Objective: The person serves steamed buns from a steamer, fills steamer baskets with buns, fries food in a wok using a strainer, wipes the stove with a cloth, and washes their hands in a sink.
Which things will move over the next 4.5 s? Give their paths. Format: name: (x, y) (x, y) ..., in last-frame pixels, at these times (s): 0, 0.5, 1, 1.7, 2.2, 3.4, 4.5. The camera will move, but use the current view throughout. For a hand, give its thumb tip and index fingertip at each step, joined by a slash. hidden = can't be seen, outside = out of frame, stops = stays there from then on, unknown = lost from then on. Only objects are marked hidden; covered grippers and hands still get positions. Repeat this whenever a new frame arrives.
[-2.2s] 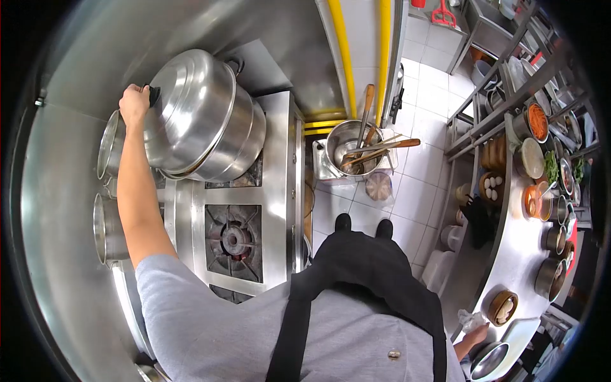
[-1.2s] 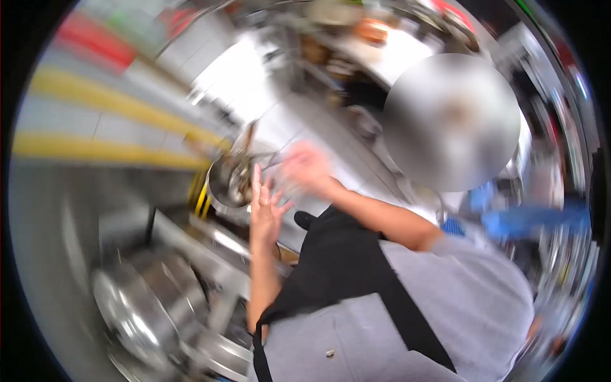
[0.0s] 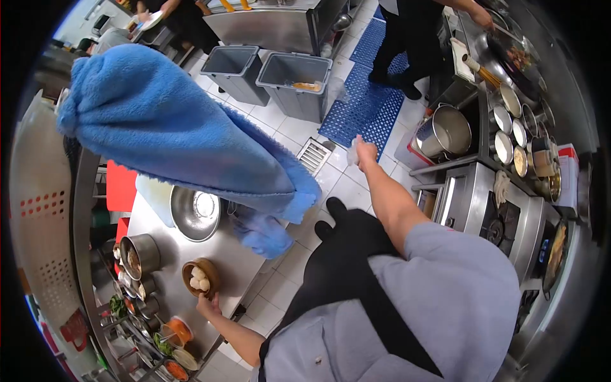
crumpled clear plastic wrap: (353, 153) (310, 26) (289, 70) hidden hidden hidden hidden
small bamboo basket with three cream buns: (200, 278) (242, 226) (319, 141) (205, 48) (171, 51) (126, 216) (124, 227)
left hand: (201, 289)/(203, 287) (259, 234)/(261, 240) (315, 162)/(320, 173) (199, 65)/(199, 74) (170, 61)/(174, 65) (141, 217)/(151, 219) (139, 214)/(145, 219)
right hand: (356, 134)/(360, 139) (313, 20)/(311, 18) (296, 72)/(296, 65) (215, 44)/(221, 52) (183, 43)/(187, 50) (144, 229)/(149, 225) (150, 287)/(155, 287)

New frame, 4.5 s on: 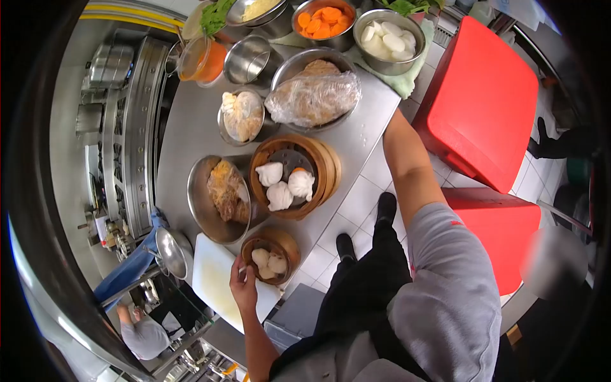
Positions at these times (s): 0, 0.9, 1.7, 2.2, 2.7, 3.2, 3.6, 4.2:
small bamboo basket with three cream buns: (269, 258) (349, 369) outside outside outside outside outside hidden
round white plate: hidden (350, 364) outside outside outside outside outside hidden
left hand: (249, 265)/(241, 254) (348, 328)/(349, 318) (394, 347)/(389, 350) (410, 351)/(406, 341) (406, 281)/(402, 279) (385, 335)/(381, 331) (380, 319)/(382, 308) (241, 77)/(254, 99)
right hand: (381, 67)/(382, 66) (396, 331)/(392, 323) outside outside outside outside (345, 363)/(347, 360) (401, 188)/(395, 189)

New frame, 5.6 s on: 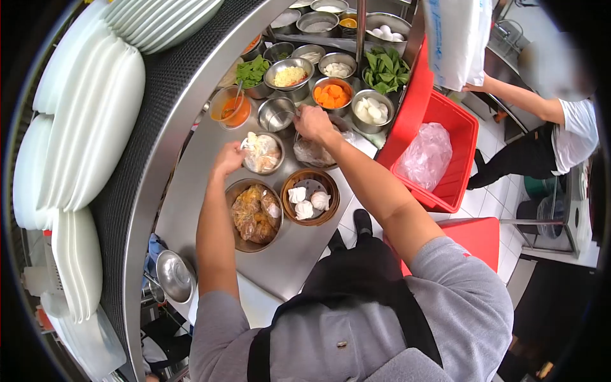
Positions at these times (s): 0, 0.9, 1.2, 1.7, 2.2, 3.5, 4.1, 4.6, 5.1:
small steel bowl of wrapped pale food: (261, 152) (250, 109) stops
empty round steel container: (277, 115) (264, 121) (264, 121) (264, 121) (264, 121) (264, 121) (264, 121) (264, 121) hidden
steel bowl of plastic-covered meat: (320, 145) (320, 145) (315, 137) (306, 135) (250, 97) (219, 67) stops
steel pot of yellow marinated meat: (253, 215) (253, 215) (253, 215) (253, 215) (253, 215) (249, 213) (285, 154) (279, 203) (289, 200)
stack of bamboo baskets with white buns: (309, 197) (309, 197) (309, 197) (309, 197) (309, 197) (307, 194) (348, 147) (294, 125) (282, 121)
left hand: (245, 149)/(242, 154) (245, 114)/(246, 117) (227, 165)/(224, 168) (245, 170)/(240, 164) (245, 115)/(243, 105) (225, 220)/(230, 221) (264, 171)/(267, 172) (260, 224)/(262, 224) (267, 220)/(271, 223)
right hand: (296, 115)/(302, 112) (355, 147)/(363, 137) (333, 143)/(332, 147) (322, 145)/(318, 144) (284, 109)/(286, 101) (308, 168)/(312, 168) (367, 131)/(367, 145) (310, 114)/(311, 132) (292, 114)/(296, 125)

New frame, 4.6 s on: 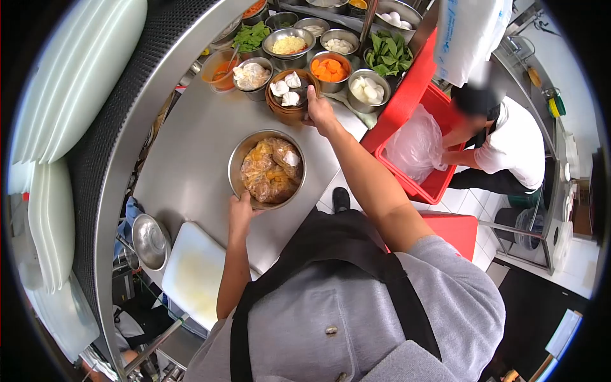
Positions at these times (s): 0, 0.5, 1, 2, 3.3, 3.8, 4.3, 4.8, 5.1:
steel pot of yellow marinated meat: (267, 169) (278, 167) (279, 166) (327, 122) (327, 122) (327, 122) hidden hidden hidden
stack of bamboo baskets with white buns: (291, 95) (279, 90) (270, 86) (273, 97) stops
left hand: (247, 187)/(249, 189) (255, 185)/(257, 189) (257, 184)/(258, 188) (278, 295)/(280, 298) (244, 377)/(233, 372) (197, 348)/(188, 341) (159, 316)/(158, 312) (134, 286)/(132, 280) (113, 266)/(112, 259)
right hand: (310, 85)/(308, 103) (292, 82)/(293, 95) (295, 75)/(292, 91) (304, 232)/(304, 236) (234, 372)/(234, 366) (192, 360)/(185, 352) (142, 332)/(135, 323) (121, 303)/(116, 291) (101, 266)/(100, 257)

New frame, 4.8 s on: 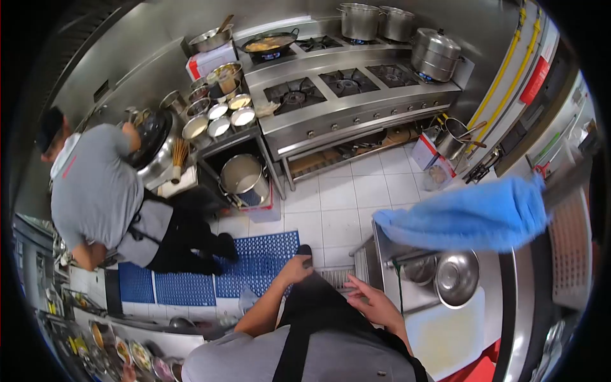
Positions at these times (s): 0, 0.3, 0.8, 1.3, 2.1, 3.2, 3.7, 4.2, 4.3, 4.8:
wire strainer with wooden handle: (223, 26) (223, 26) (223, 26) (223, 26) (223, 21) (287, 33) (291, 27) (288, 26) (289, 24) (291, 21)
left hand: (312, 266)/(307, 253) (291, 206)/(290, 194) (304, 155)/(305, 146) (300, 111)/(301, 112) (273, 90)/(275, 91) (304, 84)/(305, 85) stops
right hand: (348, 299)/(350, 272) (328, 204)/(331, 190) (348, 126)/(347, 126) (316, 64)/(312, 69) (222, 16)/(222, 18) (301, 37)/(299, 37) (306, 31)/(304, 31) (307, 33)/(304, 29) (307, 33)/(305, 28) (326, 23)/(312, 18)

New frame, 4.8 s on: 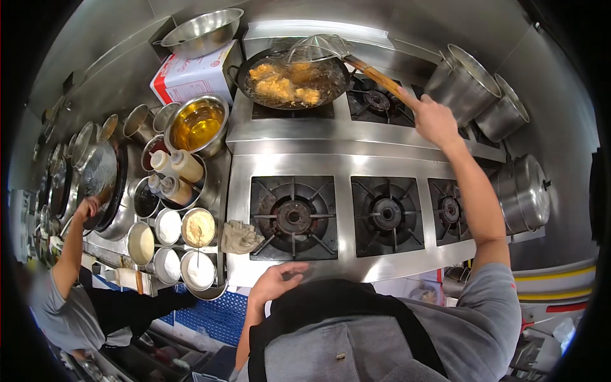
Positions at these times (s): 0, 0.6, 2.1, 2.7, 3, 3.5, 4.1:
wire strainer with wooden handle: (349, 60) (348, 69) (324, 80) (304, 74) (292, 84) (293, 82) (303, 98)
left hand: (301, 275)/(306, 263) (306, 276)/(311, 263) (292, 275)/(298, 262) (296, 276)/(302, 261) (294, 276)/(300, 261) (291, 276)/(298, 261) (282, 276)/(289, 261)
right hand: (422, 114)/(400, 85) (418, 101)/(394, 82) (382, 131)/(374, 109) (372, 143)/(363, 113) (364, 145)/(353, 116) (347, 150)/(343, 121) (330, 160)/(331, 136)

